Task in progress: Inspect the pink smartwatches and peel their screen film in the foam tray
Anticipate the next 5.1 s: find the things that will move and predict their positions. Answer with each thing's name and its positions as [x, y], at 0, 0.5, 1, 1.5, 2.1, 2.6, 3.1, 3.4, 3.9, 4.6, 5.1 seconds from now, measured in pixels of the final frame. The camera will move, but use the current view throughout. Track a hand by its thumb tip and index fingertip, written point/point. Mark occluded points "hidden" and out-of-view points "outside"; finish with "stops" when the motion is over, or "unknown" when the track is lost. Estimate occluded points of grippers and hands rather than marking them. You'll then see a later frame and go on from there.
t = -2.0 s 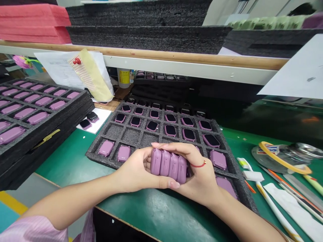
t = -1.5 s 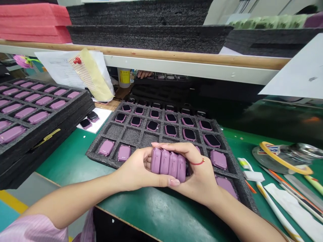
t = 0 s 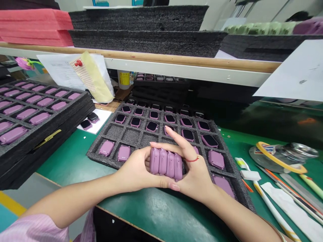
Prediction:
stack of pink smartwatches: [166, 164] [166, 164] [165, 164] [162, 163] [160, 165] [164, 164] [164, 165] [166, 172] [166, 179] [166, 172] [166, 166]
left hand: [181, 192]/[171, 161] [179, 185]/[180, 162] [177, 182]/[178, 163] [157, 137]/[173, 145] [153, 136]/[172, 150] [153, 137]/[173, 149] [159, 143]/[162, 162] [163, 151]/[165, 165] [161, 155]/[166, 166] [164, 154]/[169, 159] [166, 152]/[162, 163]
right hand: [153, 174]/[164, 128] [153, 172]/[174, 125] [154, 171]/[162, 147] [148, 172]/[154, 148] [149, 171]/[153, 149] [154, 170]/[156, 149] [156, 169]/[156, 141] [158, 173]/[156, 151] [155, 180]/[151, 155] [154, 174]/[152, 150] [153, 170]/[153, 140]

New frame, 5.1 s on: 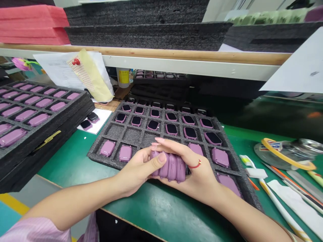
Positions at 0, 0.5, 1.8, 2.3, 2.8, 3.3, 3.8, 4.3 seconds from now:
stack of pink smartwatches: [169, 167] [168, 166] [168, 166] [167, 167] [163, 168] [166, 175] [171, 166] [172, 169]
left hand: [170, 152]/[165, 163] [167, 149]/[160, 163] [185, 193]/[174, 157] [189, 201]/[173, 157] [184, 191]/[177, 154] [180, 188]/[185, 164] [190, 194]/[181, 148] [172, 169]/[172, 155]
right hand: [155, 171]/[155, 140] [155, 169]/[160, 134] [155, 174]/[162, 134] [154, 175]/[163, 134] [163, 196]/[165, 135] [156, 187]/[153, 136] [155, 176]/[173, 128] [157, 176]/[169, 133]

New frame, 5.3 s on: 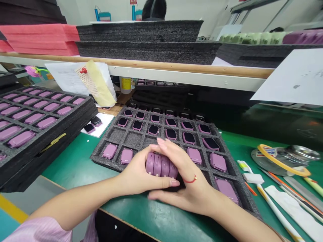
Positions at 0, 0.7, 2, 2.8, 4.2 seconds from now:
stack of pink smartwatches: [161, 166] [166, 179] [158, 165] [156, 169] [150, 153]
left hand: [182, 186]/[175, 154] [173, 189]/[182, 169] [158, 152]/[174, 158] [152, 157]/[173, 158] [154, 139]/[163, 144]
right hand: [155, 193]/[162, 143] [182, 154]/[155, 143] [178, 157]/[182, 162] [202, 205]/[180, 194] [176, 144]/[170, 136]

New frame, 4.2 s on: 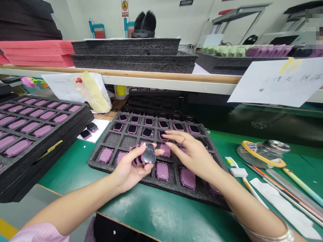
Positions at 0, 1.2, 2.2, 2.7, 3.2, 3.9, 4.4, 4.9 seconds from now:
stack of pink smartwatches: [143, 155] [148, 164] [141, 161] [142, 163] [150, 172] [151, 162] [146, 158] [147, 160]
pink smartwatch: hidden hidden [157, 165] [158, 161] [145, 146] stops
left hand: [146, 141]/[155, 146] [149, 144]/[160, 157] [149, 145]/[153, 164] [151, 144]/[160, 161] [165, 167]/[166, 179] [150, 142]/[160, 161] [141, 137]/[161, 153] [143, 138]/[163, 156]
right hand: [167, 145]/[162, 138] [185, 137]/[189, 131] [151, 174]/[151, 152] [157, 166]/[153, 147] [146, 150]/[142, 141] [160, 152]/[163, 157] [147, 173]/[147, 146] [168, 149]/[166, 136]

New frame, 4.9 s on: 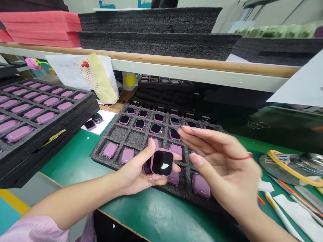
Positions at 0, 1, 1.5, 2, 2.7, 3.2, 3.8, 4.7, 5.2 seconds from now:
stack of pink smartwatches: [159, 163] [157, 166] [159, 164] [158, 159] [158, 153] [157, 150] [156, 151] hidden hidden
yellow sticker sheet: [98, 79] [98, 79] [98, 79] [98, 79] [96, 85] [101, 82] stops
left hand: [157, 137]/[178, 160] [163, 145]/[168, 168] [161, 142]/[170, 161] [156, 134]/[163, 157] unknown
right hand: [187, 153]/[188, 137] [154, 178]/[156, 145] [158, 175]/[158, 143] [112, 107]/[107, 98] [91, 93]/[93, 91] [110, 83]/[114, 84] [107, 106]/[109, 101] [107, 96]/[109, 93] [93, 103]/[94, 99]

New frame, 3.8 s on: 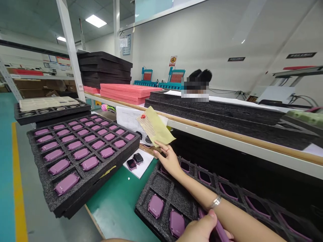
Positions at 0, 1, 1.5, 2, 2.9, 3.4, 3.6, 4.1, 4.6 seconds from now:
stack of pink smartwatches: [220, 230] hidden hidden [221, 232] [226, 236] [230, 239] [227, 233] outside outside
yellow sticker sheet: [156, 127] [156, 127] [155, 127] [155, 127] [159, 122] [158, 122] [156, 116] stops
right hand: [155, 149]/[156, 143] [158, 140]/[158, 137] [144, 143]/[143, 139] [151, 139]/[150, 136] [153, 132]/[152, 131] [156, 138]/[156, 136] [180, 153]/[178, 154] outside outside

